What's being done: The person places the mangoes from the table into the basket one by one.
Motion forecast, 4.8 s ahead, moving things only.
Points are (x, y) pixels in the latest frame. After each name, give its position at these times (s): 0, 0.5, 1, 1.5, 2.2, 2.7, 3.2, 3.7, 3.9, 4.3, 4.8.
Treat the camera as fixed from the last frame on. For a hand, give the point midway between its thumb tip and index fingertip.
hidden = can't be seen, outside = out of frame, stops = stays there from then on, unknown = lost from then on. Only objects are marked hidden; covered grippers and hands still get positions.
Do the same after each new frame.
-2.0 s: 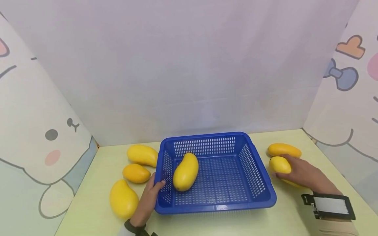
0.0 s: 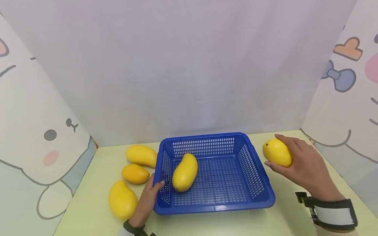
large yellow mango: (279, 153) (273, 155) (266, 158) (258, 162) (250, 166) (251, 165) (244, 163) (236, 163) (233, 164) (224, 162) (218, 163)
right hand: (273, 151) (268, 153) (261, 156) (253, 160) (245, 165) (246, 164) (239, 163) (230, 164) (227, 163) (219, 162) (213, 163)

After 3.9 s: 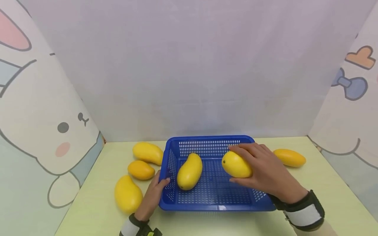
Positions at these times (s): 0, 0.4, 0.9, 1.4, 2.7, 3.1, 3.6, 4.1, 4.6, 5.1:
large yellow mango: (238, 165) (229, 163) (223, 164) (220, 161) (215, 154) (215, 156) (217, 158) (220, 158) stops
right hand: (233, 165) (224, 163) (219, 163) (215, 160) (209, 153) (210, 156) (210, 160) (211, 161) stops

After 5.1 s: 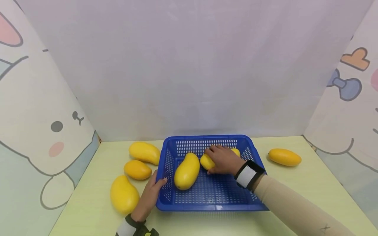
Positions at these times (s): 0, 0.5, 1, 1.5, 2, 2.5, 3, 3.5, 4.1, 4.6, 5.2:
right hand: (208, 163) (208, 162) (208, 161) (207, 160) (205, 159) (205, 159) (205, 158) (203, 153) (201, 153) (201, 155) (208, 151)

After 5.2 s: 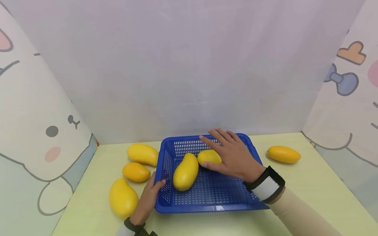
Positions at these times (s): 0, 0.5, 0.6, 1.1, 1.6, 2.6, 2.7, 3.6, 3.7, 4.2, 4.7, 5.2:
right hand: (206, 151) (213, 148) (214, 148) unknown

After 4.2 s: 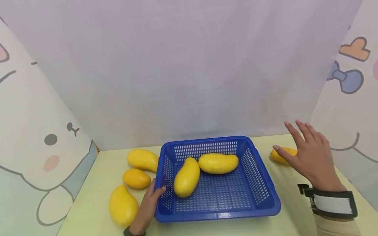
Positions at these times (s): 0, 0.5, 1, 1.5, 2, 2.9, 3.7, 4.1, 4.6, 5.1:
small orange-yellow mango: (286, 155) (286, 155) (286, 155) (286, 155) (286, 155) (283, 154) (282, 155) (281, 155) (280, 154) (279, 151)
right hand: (283, 137) (283, 140) (278, 144) (278, 147) (277, 149) (276, 153) (278, 156) (278, 156) (278, 155) (278, 151)

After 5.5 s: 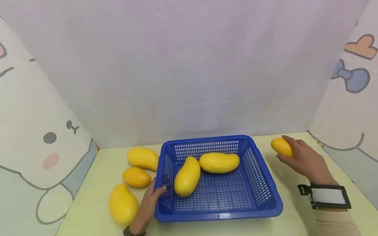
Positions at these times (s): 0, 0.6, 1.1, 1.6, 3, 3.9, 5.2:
small orange-yellow mango: (284, 148) (285, 144) (282, 143) (279, 144) (271, 147) (262, 152) (248, 154)
right hand: (281, 146) (283, 142) (280, 141) (276, 141) (269, 145) (260, 150) (244, 153)

